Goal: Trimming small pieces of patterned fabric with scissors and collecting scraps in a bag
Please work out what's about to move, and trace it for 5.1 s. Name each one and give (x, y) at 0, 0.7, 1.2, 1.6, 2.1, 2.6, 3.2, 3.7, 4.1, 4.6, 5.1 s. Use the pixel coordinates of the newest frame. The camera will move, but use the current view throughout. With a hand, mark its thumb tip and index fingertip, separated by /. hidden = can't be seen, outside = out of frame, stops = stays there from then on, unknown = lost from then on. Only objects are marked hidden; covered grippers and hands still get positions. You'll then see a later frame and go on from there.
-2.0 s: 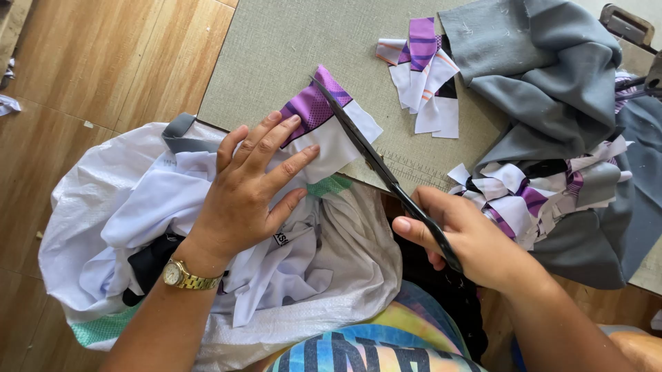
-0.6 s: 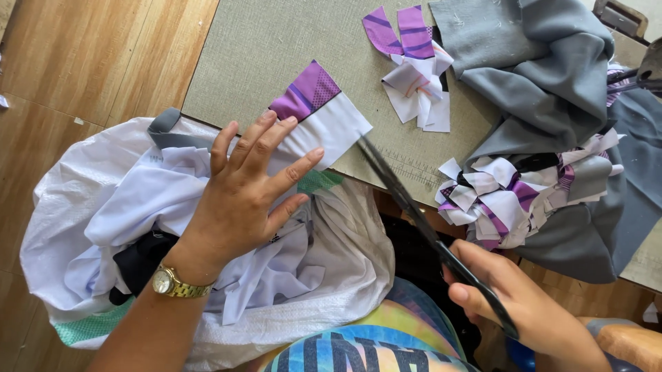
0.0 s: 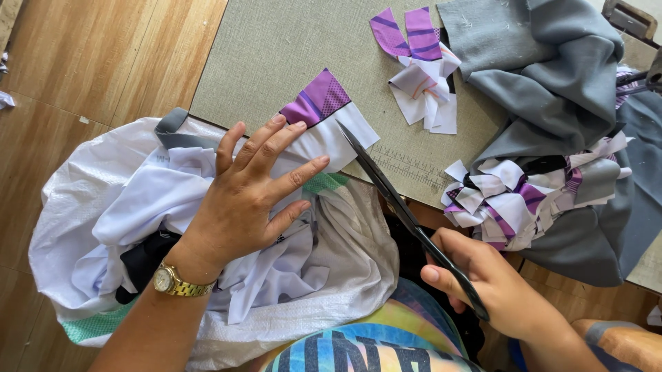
black tailor scissors: (409, 217) (381, 187) (408, 163) (402, 198) (409, 200) (399, 201) (400, 199) (399, 198) (389, 205) (427, 227) (390, 212)
white fabric with purple band: (321, 130) (315, 135) (312, 138) (318, 148) (313, 149) (309, 143) (310, 146) (317, 146) (298, 137) (293, 123) (292, 127)
white strip with dotted purple end: hidden (347, 113) (386, 88) (379, 101) stops
left hand: (310, 199)/(327, 159) (309, 203)/(328, 160) (313, 202)/(329, 159) (289, 126)/(272, 123) (280, 172)/(262, 165) (171, 132)/(210, 92) (253, 167)/(248, 172) (282, 179)/(265, 184) (225, 116)/(261, 110) (308, 155)/(308, 123) (311, 160)/(311, 128)
right hand: (422, 269)/(441, 275) (389, 237)/(416, 245) (406, 210)/(439, 225) (412, 253)/(444, 266) (414, 251)/(447, 261) (405, 252)/(444, 262) (405, 249)/(446, 257) (404, 250)/(445, 258) (387, 253)/(424, 264) (440, 287)/(448, 291) (402, 266)/(416, 271)

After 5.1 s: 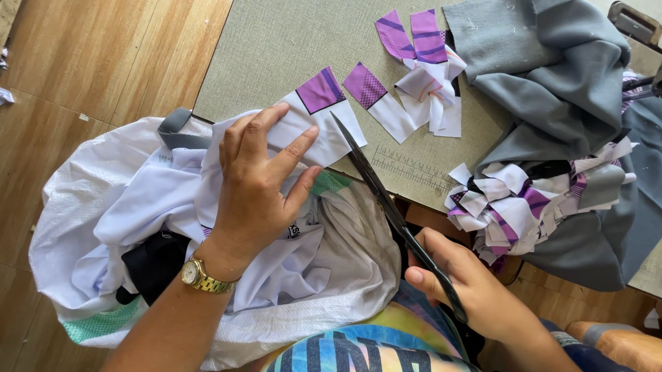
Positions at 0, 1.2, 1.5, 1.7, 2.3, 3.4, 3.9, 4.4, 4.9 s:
black tailor scissors: (395, 215) (371, 180) (386, 170) (411, 187) (387, 225) (364, 193) (355, 171) (433, 170) (505, 215)
white fabric with purple band: (298, 129) (290, 131) (290, 132) (288, 131) (279, 129) (274, 133) (274, 130) (247, 146) hidden
white strip with blue-lined purple end: hidden (341, 107) (360, 93) (373, 99) (371, 98) (371, 98) (371, 98) (371, 98) hidden
left hand: (317, 163)/(317, 131) (314, 158)/(317, 133) (315, 159)/(317, 133) (313, 158)/(301, 115) (317, 150)/(278, 99) (315, 155)/(271, 98) (315, 156)/(272, 96) (296, 137)/(296, 132) (311, 230)/(317, 216)
right hand: (407, 270)/(420, 274) (375, 228)/(408, 236) (386, 214)/(411, 227) (416, 238)/(438, 252) (402, 281)/(422, 281) (373, 242)/(402, 246) (360, 221)/(398, 231) (433, 236)/(450, 243) (496, 258)/(504, 264)

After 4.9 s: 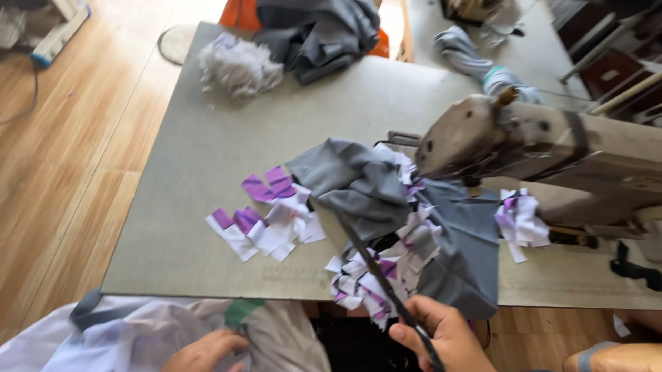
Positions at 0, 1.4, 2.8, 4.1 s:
black tailor scissors: (385, 286) (564, 338) (383, 217) (372, 233)
bunch of purple and white fabric strips: (274, 215) (538, 208) hidden (489, 238)
white fabric with purple striped corner: hidden hidden outside (208, 319)
left hand: (243, 364)/(248, 347) (542, 214)/(546, 197) (105, 362)/outside (118, 363)/(142, 301)
right hand: (391, 324)/(402, 327) outside (393, 259)/(414, 246) (356, 272)/(352, 257)

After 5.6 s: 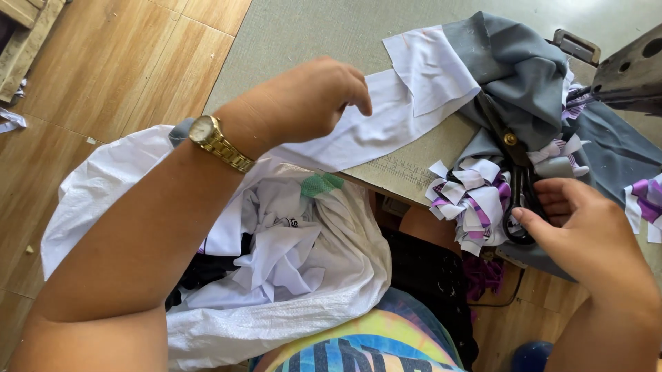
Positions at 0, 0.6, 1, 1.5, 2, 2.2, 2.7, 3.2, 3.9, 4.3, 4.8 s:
black tailor scissors: (511, 147) (498, 233) (409, 230) (393, 215) (380, 189) (380, 185) (380, 155) (408, 230) (346, 198) (340, 182) (333, 166)
white fabric with purple striped corner: (346, 129) (338, 107) (323, 117) (322, 115) (320, 118) (322, 119) (318, 121) (309, 102) stops
plain white fabric offcut: (429, 77) (429, 77) (429, 77) (429, 77) (429, 77) (429, 77) (419, 85) stops
left hand: (335, 101)/(368, 118) (334, 136)/(329, 117) (328, 157)/(323, 147) (327, 155)/(315, 151) (328, 155)/(317, 152) (328, 155)/(318, 148) (294, 130)/(318, 127) (288, 80)/(338, 82) (304, 66)/(338, 77) (321, 70)/(337, 79) (317, 67)/(335, 78)
right hand: (517, 212)/(531, 189) (556, 307)/(509, 279) (458, 295)/(424, 293) (408, 270)/(413, 277) (392, 239)/(400, 249) (394, 234)/(403, 246) (395, 198)/(400, 220) (442, 290)/(435, 295) (366, 248)/(382, 256) (358, 231)/(377, 239) (345, 210)/(371, 221)

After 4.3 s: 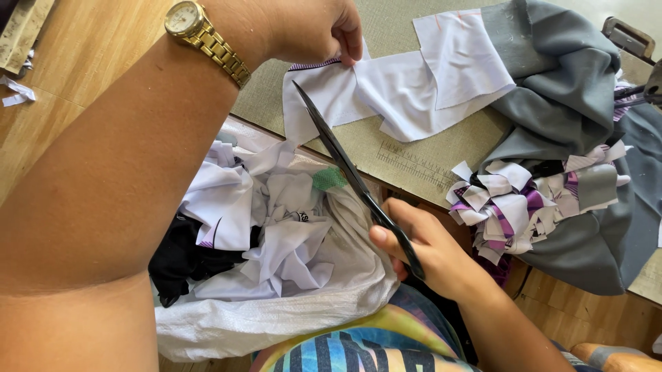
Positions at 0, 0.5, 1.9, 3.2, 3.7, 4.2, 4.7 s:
black tailor scissors: (357, 183) (348, 165) (472, 233) (424, 220) (414, 211) (402, 187) (393, 166)
white fabric with purple striped corner: (327, 91) (329, 89) (325, 159) (354, 106) (357, 107) (352, 110) (349, 109)
left hand: (339, 54)/(356, 64) (335, 51)/(354, 63) (322, 165)/(331, 151) (335, 159)/(345, 144) (332, 159)/(344, 145) (328, 163)/(344, 146) (324, 167)/(344, 146)
right hand: (372, 232)/(391, 240) (359, 209)/(386, 222) (489, 296)/(493, 299) (440, 269)/(429, 270) (424, 266)/(434, 273) (409, 240)/(421, 248) (400, 213)/(416, 227)

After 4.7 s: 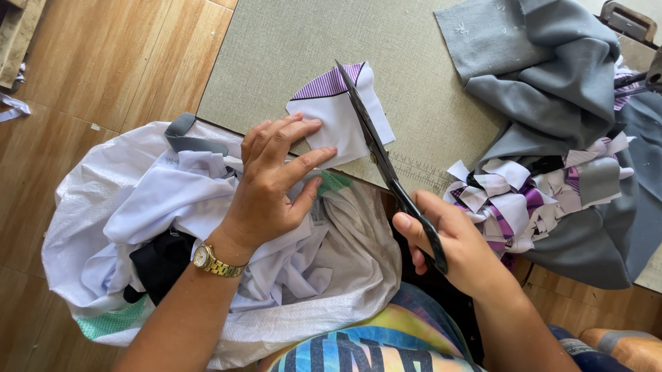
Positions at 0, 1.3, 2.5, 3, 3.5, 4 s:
black tailor scissors: (387, 170) (401, 228) (382, 198) (375, 178) (373, 169) (444, 202)
white fabric with purple striped corner: (337, 116) (330, 114) (327, 116) (325, 118) (318, 117) (369, 76)
left hand: (316, 175)/(334, 154) (310, 187)/(334, 161) (308, 187)/(334, 160) (309, 188)/(335, 161) (314, 175)/(325, 156) (354, 108)/(391, 83)
right hand: (396, 218)/(413, 232) (419, 285)/(419, 287) (389, 248)/(407, 255) (382, 226)/(403, 238) (377, 218)/(391, 230) (459, 264)/(456, 276)

